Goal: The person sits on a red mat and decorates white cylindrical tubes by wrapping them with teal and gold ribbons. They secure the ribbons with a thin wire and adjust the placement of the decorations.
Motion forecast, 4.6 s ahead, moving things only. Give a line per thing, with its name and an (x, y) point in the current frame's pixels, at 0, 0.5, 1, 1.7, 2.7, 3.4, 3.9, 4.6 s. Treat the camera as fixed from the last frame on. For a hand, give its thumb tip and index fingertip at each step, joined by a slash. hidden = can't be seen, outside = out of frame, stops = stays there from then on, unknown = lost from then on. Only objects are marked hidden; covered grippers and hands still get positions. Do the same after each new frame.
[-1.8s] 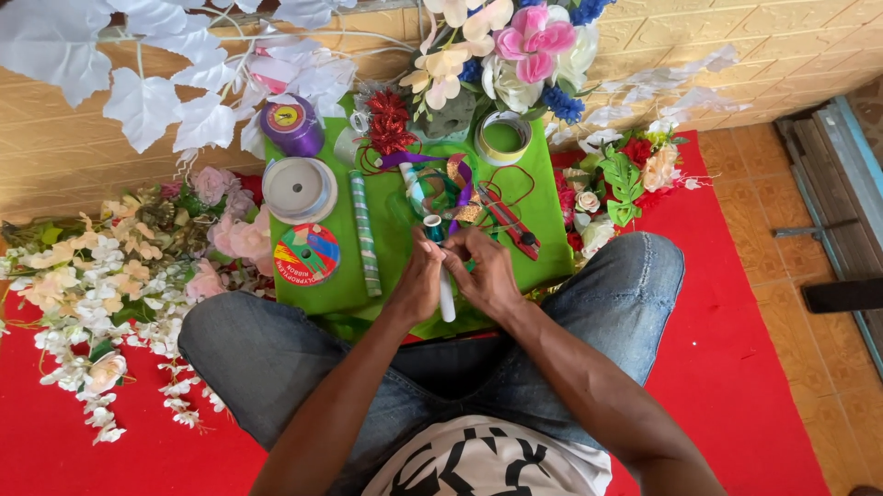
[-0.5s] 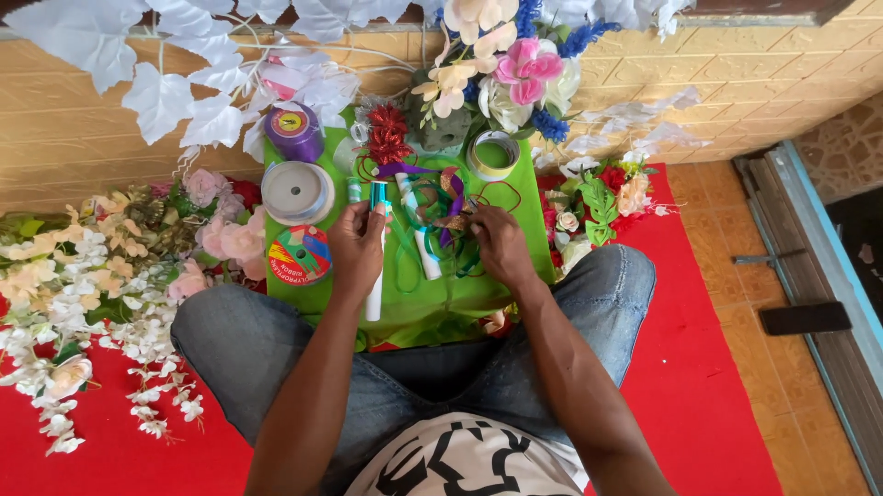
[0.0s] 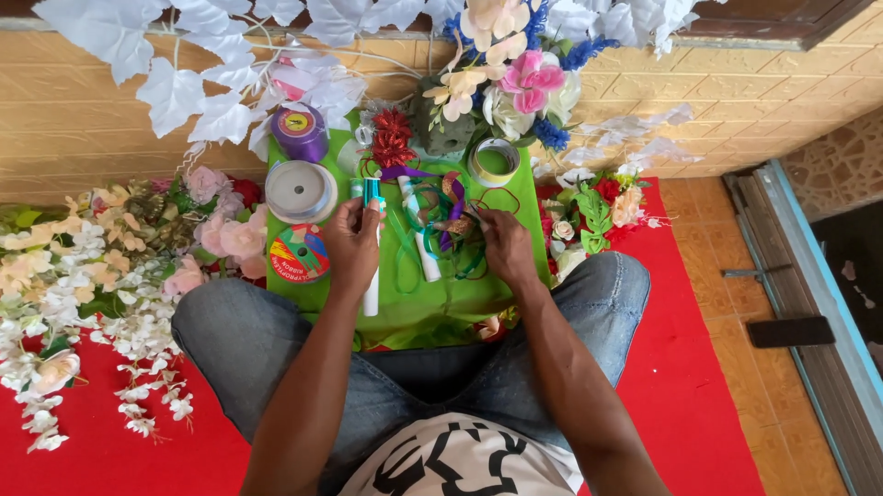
white tube with shiny teal ribbon tip: (371, 248) (362, 242) stops
purple ribbon strip: (436, 182) (430, 179) (442, 152) (469, 140) (393, 177) (372, 201) stops
left hand: (376, 203)/(374, 200) (362, 196)/(361, 193) stops
right hand: (486, 225)/(481, 215) (456, 197)/(455, 205) (474, 149)/(462, 140) (506, 138)/(500, 125) (430, 178)/(416, 161) (465, 186)/(454, 179) (439, 188)/(436, 186) (447, 192)/(442, 191)

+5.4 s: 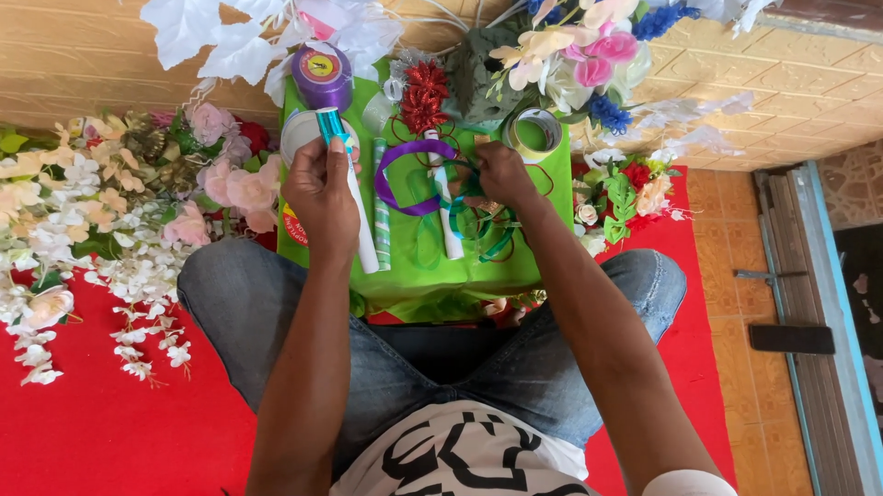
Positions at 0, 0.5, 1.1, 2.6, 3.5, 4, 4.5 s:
white tube with shiny teal ribbon tip: (350, 193) (359, 195) (360, 197) (366, 196) (394, 213) (402, 226) (423, 238)
gold ribbon strip: (479, 201) (483, 201) (478, 204) (486, 161) (531, 185) (605, 214) (557, 207)
left hand: (338, 140)/(339, 136) (347, 143)/(348, 140) (348, 143)/(352, 140) (352, 147)/(358, 143) (385, 159)/(399, 164) (403, 170)/(409, 182) (437, 191)/(438, 198)
right hand: (482, 161)/(479, 166) (491, 154)/(472, 146) (489, 168)/(475, 160) (510, 109)/(500, 91) (548, 133)/(561, 117) (533, 160)/(532, 159) (503, 178)/(504, 175)

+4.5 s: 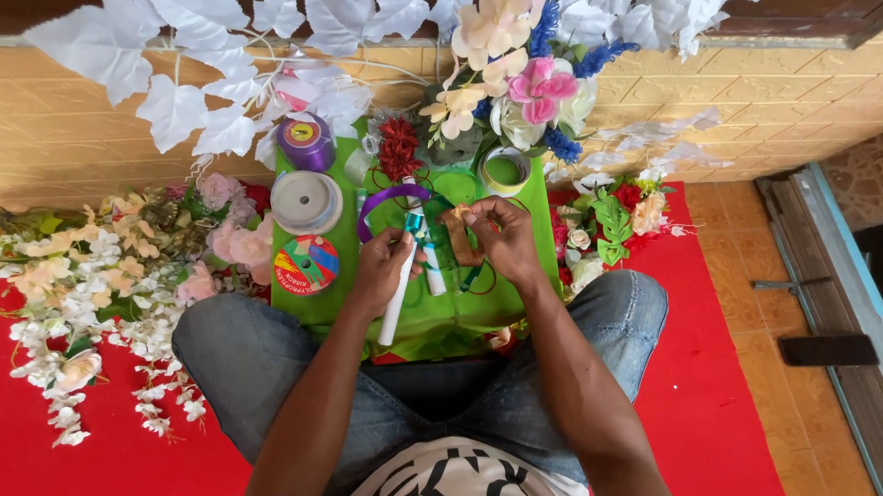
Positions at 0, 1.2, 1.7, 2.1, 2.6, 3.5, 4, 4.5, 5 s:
white tube with shiny teal ribbon tip: (402, 280) (414, 277) (418, 272) (411, 266) (414, 272) stops
gold ribbon strip: (462, 245) (448, 229) (448, 232) (447, 235) (443, 239) stops
left hand: (410, 234)/(414, 241) (435, 249)/(421, 237) (419, 239)/(423, 231) (415, 239)/(418, 231) (407, 233)/(417, 233) (415, 235)/(424, 237) (419, 239)/(426, 240) (422, 240)/(431, 243) (413, 238)/(423, 239)
right hand: (466, 217)/(467, 214) (443, 242)/(444, 236) (445, 234)/(447, 229) (442, 240)/(443, 234) (437, 243)/(439, 237) (437, 236)/(439, 229) (436, 239)/(439, 231) (427, 240)/(430, 233) (449, 239)/(441, 228)

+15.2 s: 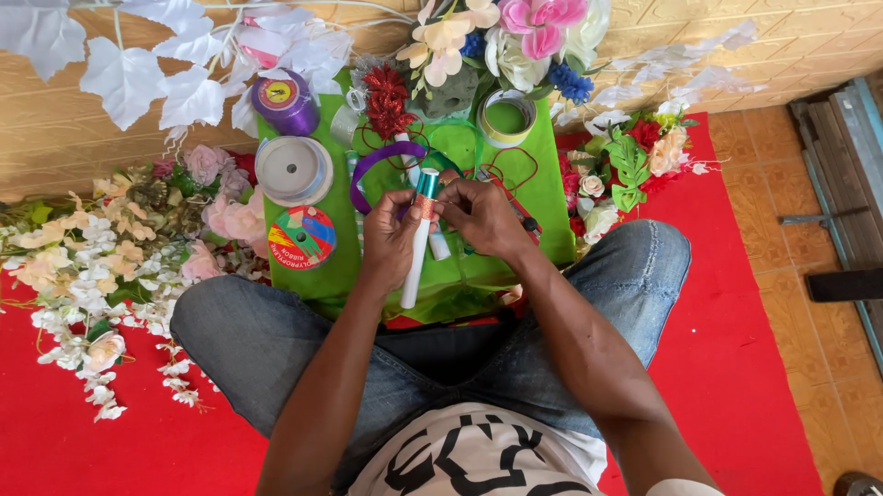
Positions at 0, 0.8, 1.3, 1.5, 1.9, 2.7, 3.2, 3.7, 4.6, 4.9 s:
white tube with shiny teal ribbon tip: (419, 240) (405, 230) (416, 241) (423, 246) (433, 246) (401, 228) (417, 237) (418, 243) stops
gold ribbon strip: (426, 209) (447, 191) (454, 208) (443, 181) (444, 196) (451, 205) (454, 213) stops
left hand: (416, 206)/(418, 196) (413, 206)/(395, 190) (431, 215)/(409, 198) (443, 222)/(421, 204) (444, 218)/(430, 203) (401, 200)/(398, 182) (422, 211)/(422, 192) (435, 218)/(429, 199) (422, 211)/(434, 201) (425, 211)/(437, 204)
right hand: (440, 209)/(437, 209) (463, 181)/(463, 171) (446, 185)/(445, 172) (439, 199)/(438, 178) (446, 190)/(445, 176) (476, 164)/(467, 158) (452, 184)/(449, 167) (446, 186)/(441, 172) stops

